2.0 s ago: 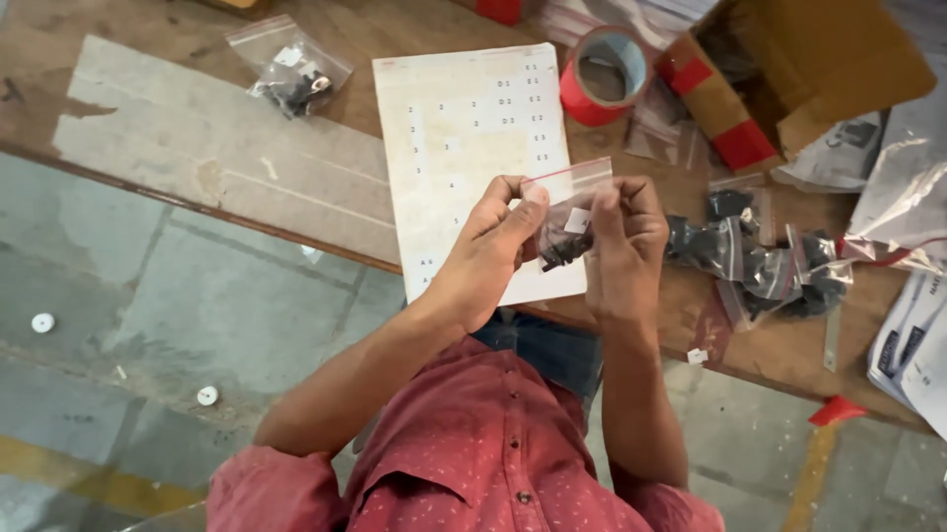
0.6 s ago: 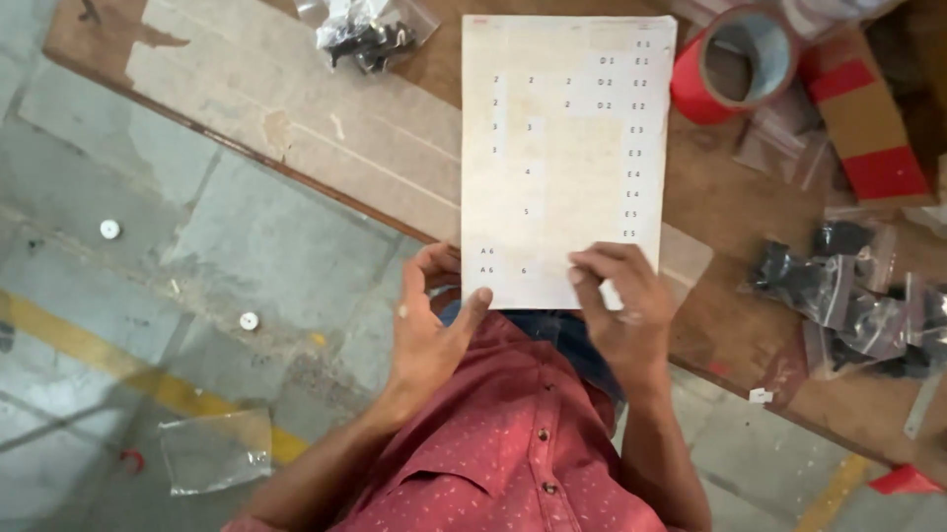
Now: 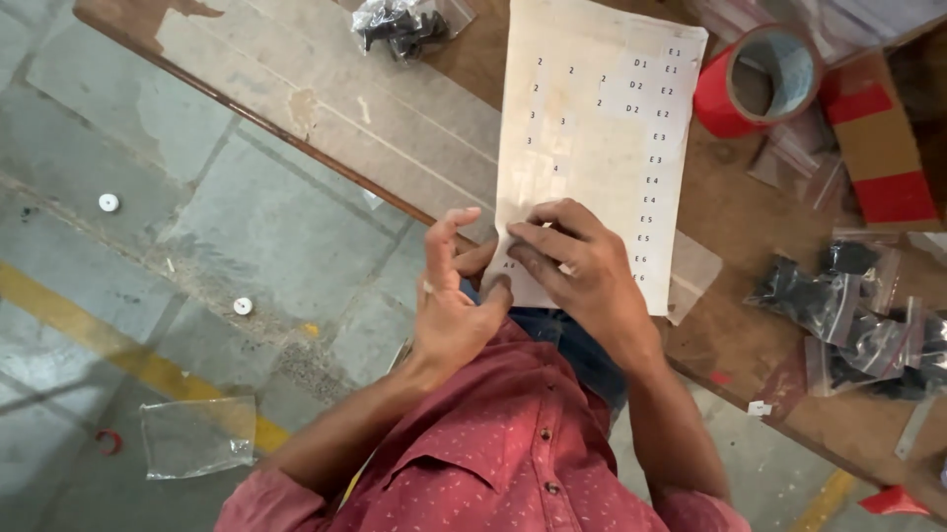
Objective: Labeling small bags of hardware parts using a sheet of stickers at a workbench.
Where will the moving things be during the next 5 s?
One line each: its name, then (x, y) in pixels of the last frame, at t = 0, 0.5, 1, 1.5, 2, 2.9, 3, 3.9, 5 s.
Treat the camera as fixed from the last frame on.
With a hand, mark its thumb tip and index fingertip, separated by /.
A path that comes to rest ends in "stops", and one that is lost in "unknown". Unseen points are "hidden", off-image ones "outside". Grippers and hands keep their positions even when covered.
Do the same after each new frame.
small white sticker: (525, 247) (550, 245) (577, 244) (609, 248) (685, 257) hidden hidden hidden hidden
left hand: (503, 282)/(468, 211) (513, 284)/(501, 215) (510, 279)/(498, 218) (621, 281)/(616, 239) (624, 294)/(620, 265) (761, 412)/(758, 404) (761, 405)/(758, 398) (936, 163)/outside outside
right hand: (517, 255)/(515, 223) (527, 258)/(526, 239) (591, 250)/(589, 242) (639, 255)/(631, 245) (713, 266)/(703, 257) (640, 282)/(655, 279) (639, 281)/(653, 278) (646, 294)/(659, 291) (650, 305)/(663, 300)

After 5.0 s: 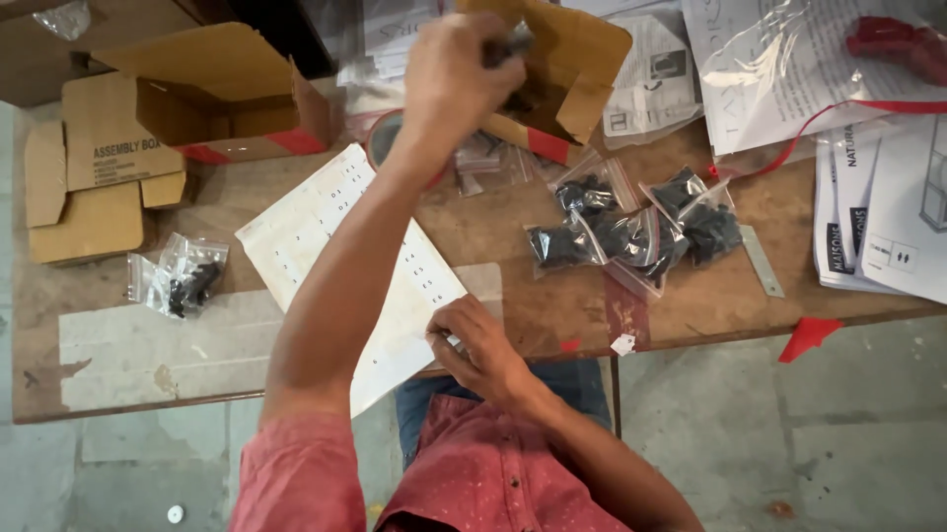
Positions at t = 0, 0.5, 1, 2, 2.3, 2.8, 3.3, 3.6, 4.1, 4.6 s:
small zip bag of black parts: (200, 266) (200, 266) (200, 266) (200, 266) (200, 266) (200, 266) (200, 266) (200, 266) (200, 266) (133, 273)
small zip bag of black parts: (507, 44) (377, 270) (330, 334) (241, 377) (211, 393) (66, 332) (44, 346) (39, 374) stops
small white sticker: hidden hidden (344, 320) (239, 375) (205, 393) (130, 383) (64, 374) (29, 370) stops
left hand: (517, 64)/(501, 43) (356, 251)/(371, 237) (318, 311)/(345, 290) (264, 374)/(264, 332) (233, 380)/(219, 351) (77, 321)/(38, 329) (114, 334)/(97, 325) (134, 331)/(116, 313) (74, 339)/(52, 332) (185, 323)/(173, 299)
right hand: (434, 340)/(434, 332) (431, 333)/(427, 324) (376, 308)/(382, 302) (287, 348)/(289, 337) (267, 328)/(267, 331) (295, 320)/(295, 313) (294, 335)/(293, 323) (290, 338)/(291, 325) stops

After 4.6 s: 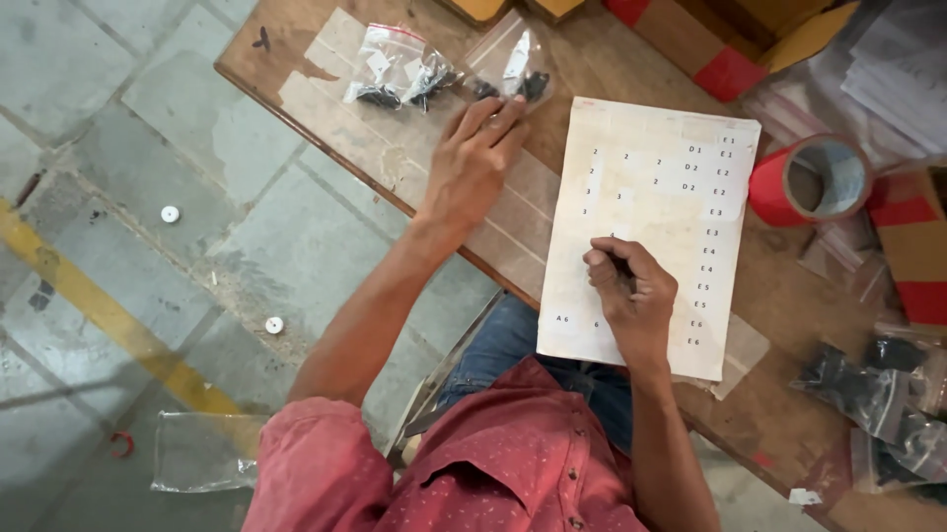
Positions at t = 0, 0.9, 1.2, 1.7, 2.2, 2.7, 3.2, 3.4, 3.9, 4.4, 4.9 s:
top sticker sheet: (648, 233) (648, 233) (642, 216) (658, 222) (660, 225) (647, 217) (628, 201) stops
small zip bag of black parts: (509, 65) (490, 74) stops
small white sticker: (562, 319) (562, 319) (562, 319) (584, 311) (604, 303) (624, 296) (623, 304) (626, 314) (626, 338) (621, 341) hidden
left hand: (504, 147)/(521, 121) (511, 220)/(505, 185) (543, 318)/(514, 260) (570, 332)/(539, 259) (586, 330)/(577, 269) (577, 327)/(573, 293) (616, 319)/(609, 310) (616, 326)/(611, 325) (617, 352)/(609, 345) (611, 352)/(604, 349) (661, 428)/(652, 420)
right hand: (590, 257)/(594, 244) (614, 293)/(622, 283) (620, 307)/(625, 291) (583, 317)/(582, 290) (593, 323)/(593, 304) (630, 288)/(632, 285) (628, 305)/(634, 297) (638, 306)/(644, 299) (630, 335)/(655, 278) (623, 338)/(617, 331) (648, 295)/(639, 286)

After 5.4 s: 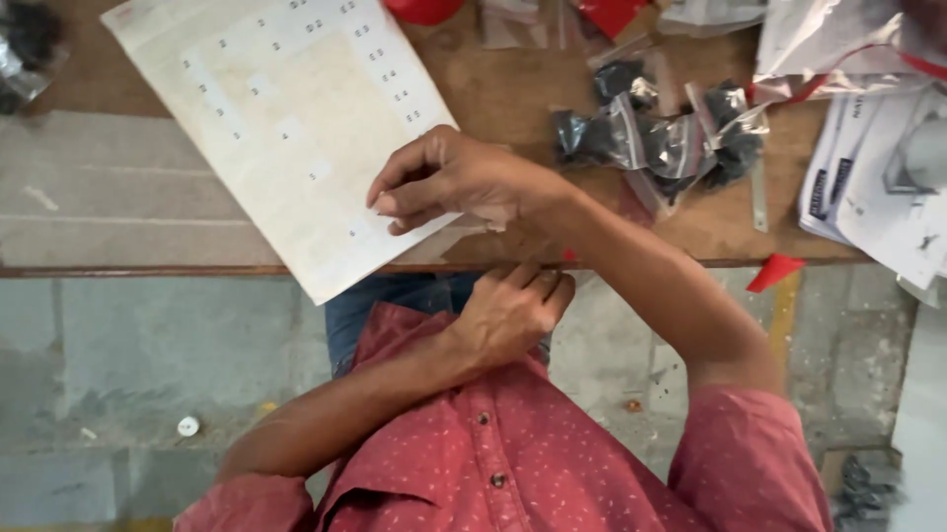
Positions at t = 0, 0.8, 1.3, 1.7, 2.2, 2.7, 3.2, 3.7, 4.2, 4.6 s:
small zip bag of black parts: hidden hidden hidden hidden hidden hidden outside outside outside (310, 125)
open cardboard box with red tape: (610, 15) (610, 15) (610, 15) (610, 15) (610, 15) (610, 15) outside outside outside outside
left hand: (550, 299)/(559, 284) (607, 280)/(601, 274) (585, 271)/(590, 266) (541, 318)/(564, 297) (532, 15)/outside outside outside outside outside (274, 151)/(286, 133)
right hand: (387, 207)/(372, 201) (380, 197)/(369, 198) (355, 195)/(346, 189) (359, 197)/(343, 189) (410, 197)/(398, 193) (404, 204)/(389, 199) (412, 202)/(396, 196) (416, 203)/(399, 198) (441, 186)/(434, 181) (452, 156)/(443, 151)

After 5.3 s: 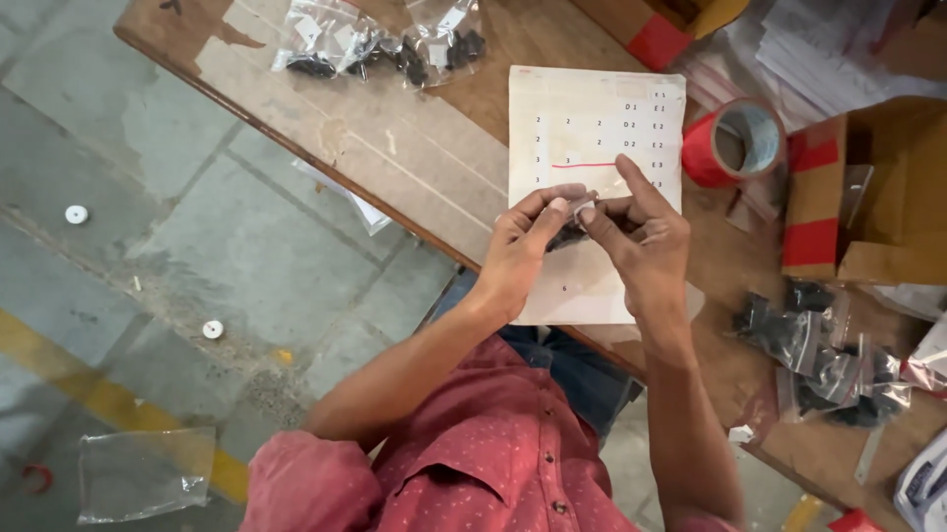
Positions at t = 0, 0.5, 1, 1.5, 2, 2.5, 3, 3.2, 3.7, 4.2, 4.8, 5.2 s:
small zip bag of black parts: (580, 207) (585, 207) (531, 202) (354, 125) (328, 108) stops
small white sticker: (583, 210) (585, 201) (531, 195) (357, 125) (326, 105) (324, 95) stops
left hand: (560, 203)/(584, 193) (564, 204)/(589, 194) (502, 183)/(521, 175) (328, 108)/(338, 100) (297, 107)/(271, 71) (465, 223)/(466, 201) (579, 279)/(597, 273) (600, 284)/(619, 279) (550, 282)/(555, 258) (533, 310)/(509, 269) (535, 331)/(534, 285) (535, 305)/(544, 291)
right hand: (586, 214)/(617, 160) (588, 197)/(624, 168) (641, 185)/(636, 178) (619, 201)/(621, 193) (608, 203)/(610, 195) (636, 219)/(640, 206) (603, 347)/(619, 339) (607, 381)/(618, 374) (647, 410)/(661, 407) (595, 329)/(604, 313) (585, 327)/(581, 297) (605, 319)/(612, 298)

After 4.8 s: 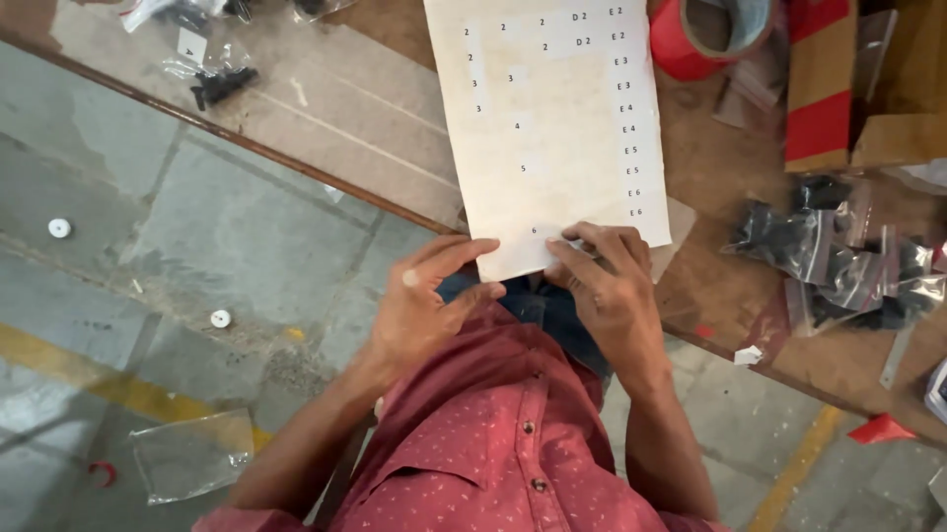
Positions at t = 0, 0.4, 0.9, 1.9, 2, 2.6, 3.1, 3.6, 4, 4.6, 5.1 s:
top sticker sheet: (545, 115) (569, 108) (590, 69) (586, 53) stops
second sticker sheet with higher numbers: hidden hidden (571, 183) (578, 172) (580, 165) (576, 140) (580, 148) (585, 140) stops
small zip bag of black parts: hidden hidden hidden hidden hidden hidden hidden hidden hidden outside (690, 139)
open cardboard box with red tape: (866, 86) (866, 86) (866, 86) (866, 86) (866, 86) (866, 86) (866, 86) (866, 86) (866, 86) (917, 167) outside
small white sticker: hidden hidden (501, 228) (501, 228) hidden hidden hidden (568, 221) (608, 220) (672, 219) (730, 218)
left hand: (502, 288)/(496, 237) (497, 260)/(504, 244) (498, 175)/(481, 141) (489, 250)/(432, 181) (502, 269)/(439, 200) (506, 268)/(460, 205) (513, 263)/(489, 211) (514, 268)/(497, 216) (758, 202)/(802, 185) outside (692, 108)/(692, 117)
right hand: (560, 275)/(552, 243) (579, 265)/(582, 242) (640, 269)/(657, 259) (513, 249)/(502, 212) (508, 248)/(496, 212) (515, 249)/(509, 219) (525, 242)/(527, 225) (578, 217)/(573, 210) (602, 247)/(600, 233) (582, 270)/(581, 263) (721, 218)/(720, 214)

